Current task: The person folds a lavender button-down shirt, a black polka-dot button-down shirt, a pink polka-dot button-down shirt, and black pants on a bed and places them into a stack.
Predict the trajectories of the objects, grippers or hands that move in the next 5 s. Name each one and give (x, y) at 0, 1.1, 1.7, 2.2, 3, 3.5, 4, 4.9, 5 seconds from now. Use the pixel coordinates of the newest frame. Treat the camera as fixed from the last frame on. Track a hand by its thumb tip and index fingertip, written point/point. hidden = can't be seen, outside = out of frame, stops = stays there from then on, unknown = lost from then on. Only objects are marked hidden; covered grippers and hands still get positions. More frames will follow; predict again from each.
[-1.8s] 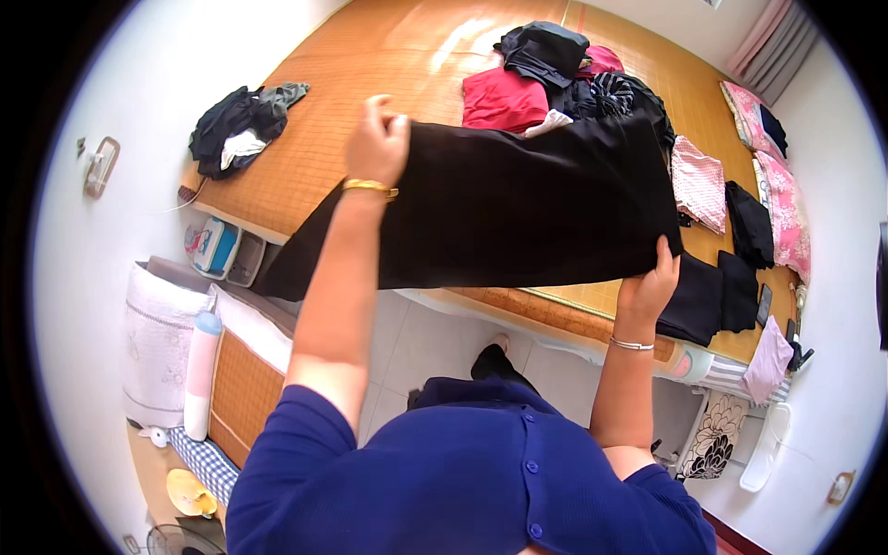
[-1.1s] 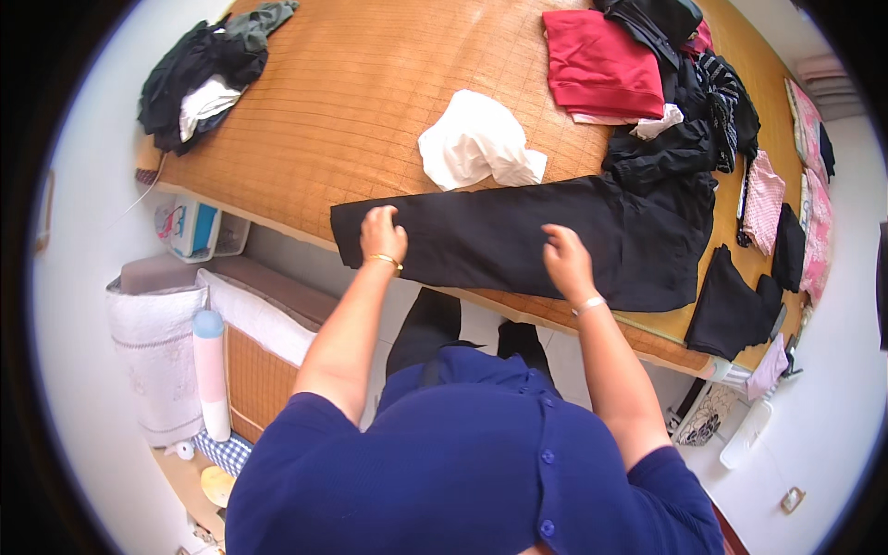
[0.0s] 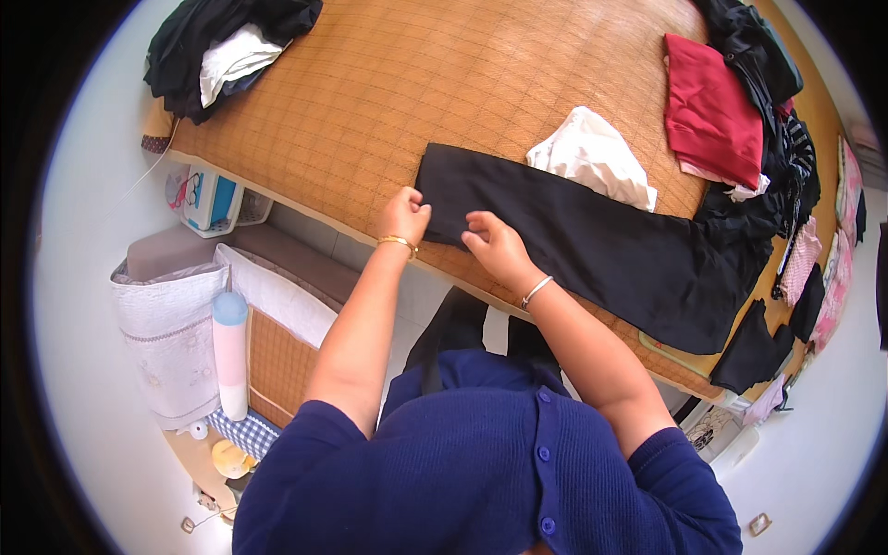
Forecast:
black straight-leg pants: (590, 247) (566, 229) (584, 247) (666, 277) (687, 295) (686, 287) (704, 298) (706, 306) (706, 306)
left hand: (430, 210)/(418, 202) (409, 208)/(403, 198) (422, 211)/(412, 198) (646, 347)/(654, 283) (666, 298)/(661, 266) (694, 338)/(701, 321) (703, 349)/(712, 338) (793, 332)/(795, 325) (794, 331)/(797, 324)
right hand: (466, 240)/(468, 223) (564, 224)/(562, 179) (435, 229)/(446, 209) (649, 305)/(644, 283) (682, 303)/(674, 282) (712, 319)/(714, 307) (746, 344)/(748, 334) (800, 333)/(804, 333) (799, 330)/(804, 329)

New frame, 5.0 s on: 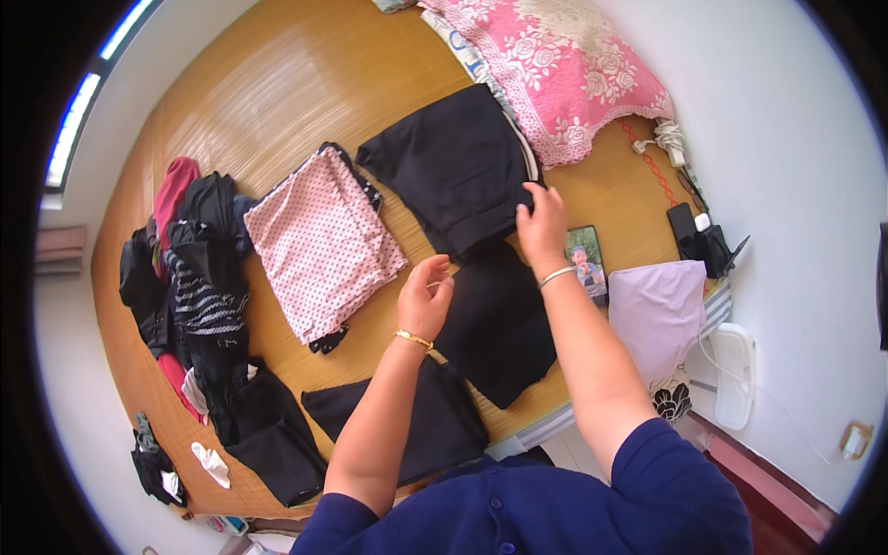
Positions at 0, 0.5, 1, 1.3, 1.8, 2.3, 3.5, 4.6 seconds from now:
black straight-leg pants: (282, 461) (282, 461) (282, 461) (281, 460) (268, 485) (334, 486) (452, 112) (455, 154)
left hand: (448, 279)/(444, 260) (417, 344)/(413, 331) (334, 454)/(334, 449) (337, 483)/(337, 479) (319, 493)/(322, 486) (328, 417)/(334, 406) (383, 390)/(388, 382) (423, 391)/(428, 382)
right hand: (521, 209)/(528, 188) (455, 280)/(449, 265) (323, 437)/(323, 423) (290, 437)/(304, 401) (270, 478)/(282, 465) (363, 453)/(346, 431) (486, 68)/(488, 54) (487, 241)/(470, 209)

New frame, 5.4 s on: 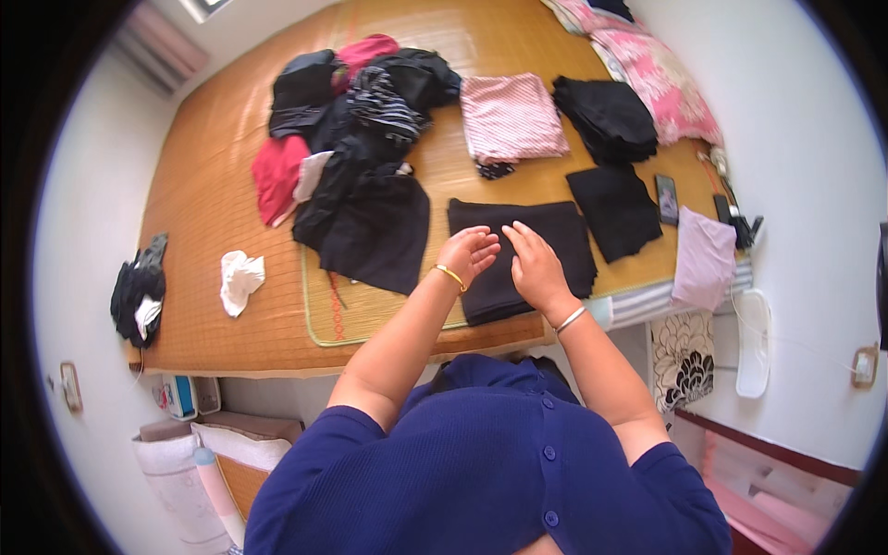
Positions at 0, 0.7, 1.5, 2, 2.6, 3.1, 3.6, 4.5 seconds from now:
black garment with white trim: (377, 229) (377, 229) (334, 247) (256, 360) (163, 295) (203, 267) stops
black elastic-waist pants: (340, 187) (340, 187) (340, 187) (340, 187) (352, 203) (352, 218) (325, 329) (395, 463)
left hand: (479, 233)/(485, 230) (340, 270)/(344, 266) (286, 258)/(299, 248) (193, 349)/(197, 324) (119, 313)/(116, 308) (283, 285)/(278, 266) (275, 317)/(259, 292) (283, 488)/(285, 483)
right hand: (518, 256)/(510, 226) (389, 268)/(385, 245) (353, 275)/(357, 269) (294, 319)/(298, 322) (330, 262)/(336, 251) (345, 258)/(350, 249) (274, 404)/(270, 384) (487, 547)/(501, 545)

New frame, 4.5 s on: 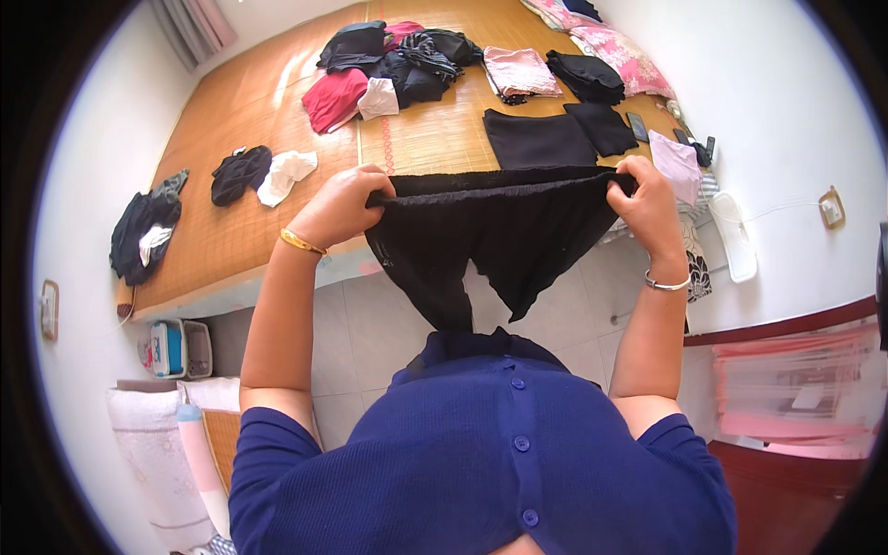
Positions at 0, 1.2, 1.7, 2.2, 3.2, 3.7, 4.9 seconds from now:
black elastic-waist pants: (486, 229) (481, 256) (464, 225) (274, 290) (453, 178) (385, 32) (382, 178)
left hand: (378, 211)/(388, 197) (487, 204)/(488, 200) (399, 210)/(386, 181) (217, 267)/(214, 257) (374, 188)/(368, 179) (303, 141)/(312, 141) (354, 181)/(358, 185)
right hand: (616, 186)/(626, 176) (493, 220)/(494, 188) (482, 153)/(466, 137) (247, 281)/(227, 257) (483, 95)/(485, 84) (255, 7)/outside (472, 174)/(474, 167)

